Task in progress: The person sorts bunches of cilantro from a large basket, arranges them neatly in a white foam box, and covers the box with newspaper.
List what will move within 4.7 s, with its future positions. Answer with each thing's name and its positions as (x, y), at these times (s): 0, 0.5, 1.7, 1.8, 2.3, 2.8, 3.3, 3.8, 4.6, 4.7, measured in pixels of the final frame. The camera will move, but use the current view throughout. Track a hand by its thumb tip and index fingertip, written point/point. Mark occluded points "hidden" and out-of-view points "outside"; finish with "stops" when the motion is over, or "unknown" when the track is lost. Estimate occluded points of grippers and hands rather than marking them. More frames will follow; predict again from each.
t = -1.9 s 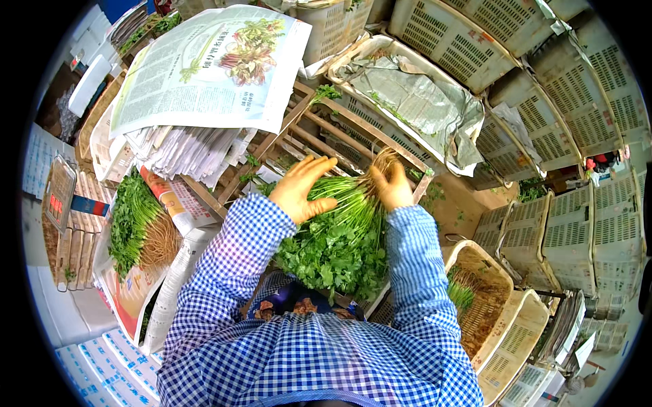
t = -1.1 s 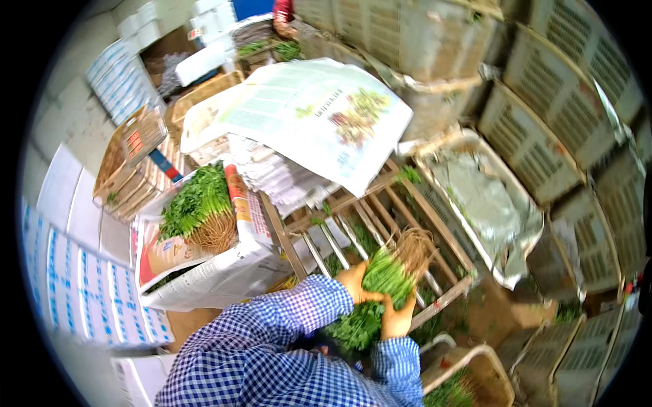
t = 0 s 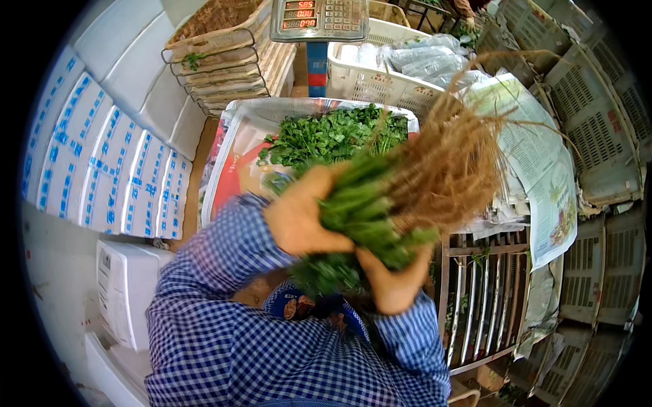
bunch of cilantro with roots: (377, 203) (280, 196) (348, 155) (334, 177) stops
left hand: (351, 247)/(362, 166) (277, 184)/(299, 186) (339, 145)/(352, 127) (392, 184)/(410, 167) (452, 367)/(462, 370) (450, 365)/(459, 367) (451, 368)/(459, 369) outside (404, 404)/(401, 404) (408, 404)/(405, 405)
right hand: (357, 250)/(404, 217) (252, 200)/(248, 200) (377, 324)/(375, 308) (401, 359)/(399, 347) outside (390, 392)/outside (388, 399)/(396, 406) outside outside outside

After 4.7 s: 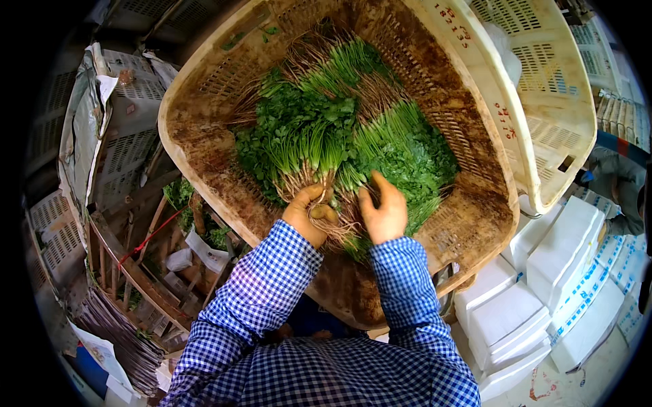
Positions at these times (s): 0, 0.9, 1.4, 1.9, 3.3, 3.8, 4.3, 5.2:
bunch of cilantro with roots: (314, 148) (71, 189) (134, 300) (134, 296) (137, 267) (137, 258) (140, 269) (135, 280)
left hand: (314, 187)/(321, 188) (83, 324)/(82, 240) (163, 331)/(162, 324) (166, 332)/(163, 320) (166, 302)/(167, 282) (176, 274)/(165, 260) (172, 295)/(164, 279) (171, 297)/(163, 280)
right hand: (361, 188)/(377, 171) (304, 196)/(330, 164) (364, 144)/(382, 140) (400, 165)/(398, 166) (148, 319)/(124, 304) (142, 294)/(127, 270) (142, 327)/(133, 320) (142, 308)/(146, 303)

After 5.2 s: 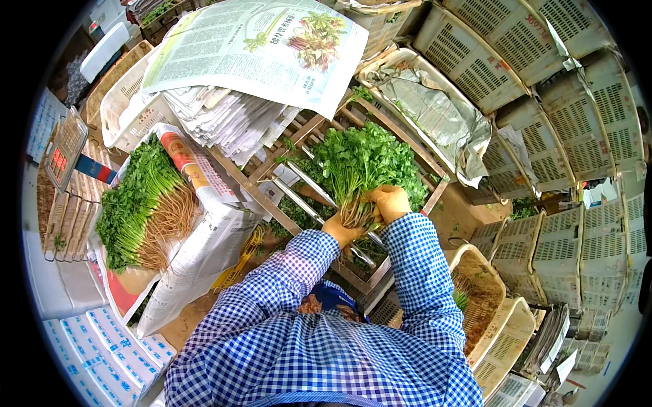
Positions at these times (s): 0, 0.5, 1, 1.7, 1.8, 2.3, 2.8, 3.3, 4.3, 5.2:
bunch of cilantro with roots: (362, 175) (360, 175) (365, 178) (364, 174) (359, 176) (347, 315) (349, 219) (359, 207) (356, 218) (354, 214)
left hand: (367, 232)/(358, 209) (340, 202)/(354, 200) (339, 204)/(351, 212) (340, 197)/(342, 206) (339, 195)/(344, 208) (326, 279)/(317, 288) (359, 135)/(346, 132) (355, 205)/(333, 175) (340, 218)/(329, 181) (353, 220)/(325, 184)
right hand: (364, 197)/(365, 202) (367, 203)/(368, 209) (379, 199)/(377, 209) (340, 199)/(343, 173) (351, 187)/(359, 164) (379, 322)/(330, 281) (371, 216)/(390, 190) (364, 206)/(388, 186) (384, 212)/(401, 198) (367, 217)/(384, 209)

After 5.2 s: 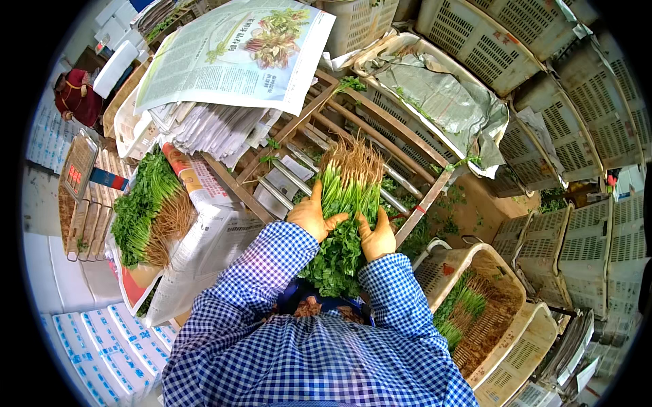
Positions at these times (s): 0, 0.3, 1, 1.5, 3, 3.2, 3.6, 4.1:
left hand: (342, 218)/(314, 181) (346, 222)/(317, 183) (327, 175)/(327, 163) (315, 171)/(318, 167) (323, 181)/(319, 168) (320, 175)/(314, 160) (348, 220)/(350, 196) (327, 184)/(298, 171)
right hand: (358, 215)/(381, 205) (350, 223)/(387, 198) (339, 168)/(357, 157) (351, 160)/(354, 154) (401, 182)/(410, 172) (346, 209)/(359, 188) (358, 207)/(371, 191) (352, 206)/(383, 194)

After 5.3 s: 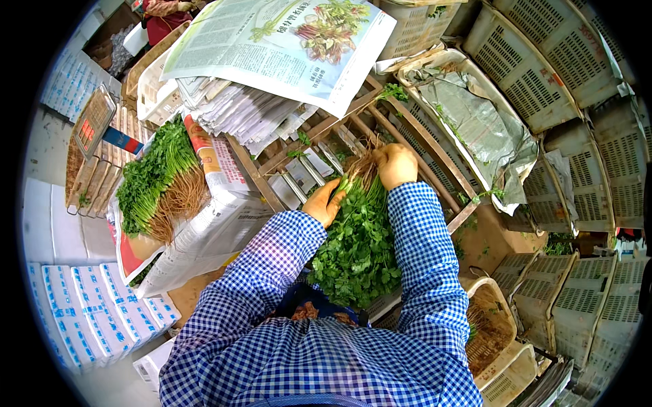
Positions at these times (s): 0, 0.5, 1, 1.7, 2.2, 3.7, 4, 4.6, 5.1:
bunch of cilantro with roots: (359, 222) (357, 226) (358, 222) (362, 221) (356, 223) (159, 244) (134, 254) (165, 263) (160, 242)
left hand: (342, 194)/(337, 181) (342, 196)/(338, 184) (338, 195)/(338, 185) (364, 209)/(354, 186) (357, 212)/(345, 181) (139, 265)/(141, 227) (117, 272)/(114, 238) (149, 257)/(163, 232) (146, 232)/(161, 216)
right hand: (376, 154)/(383, 154) (371, 177)/(384, 178) (375, 157)/(383, 158) (361, 233)/(365, 208) (374, 215)/(394, 203) (147, 263)/(155, 217) (125, 273)/(131, 250) (153, 277)/(157, 275) (148, 242)/(150, 243)

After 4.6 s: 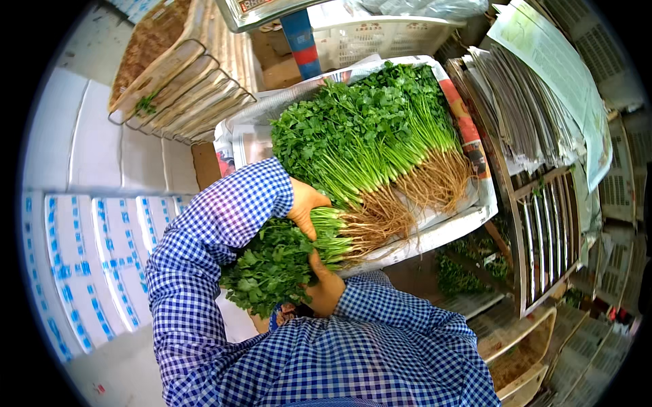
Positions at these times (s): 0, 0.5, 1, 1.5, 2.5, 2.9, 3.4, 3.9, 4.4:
bunch of cilantro with roots: (311, 244) (306, 212) (306, 196) (298, 183) (293, 173) stops
left hand: (310, 241)/(325, 202) (306, 200)/(337, 181) (307, 184)/(344, 172) (274, 193)/(327, 182) (277, 186)/(314, 188) (359, 157)/(371, 139) (348, 156)/(351, 139) (367, 150)/(372, 134) (366, 199)/(365, 165)
right hand: (301, 268)/(289, 258) (300, 214)/(286, 210) (283, 200)/(280, 193) (268, 239)/(286, 217) (361, 185)/(374, 166) (354, 188)/(360, 166) (391, 184)/(396, 165) (386, 188)/(394, 165) (405, 219)/(419, 193)

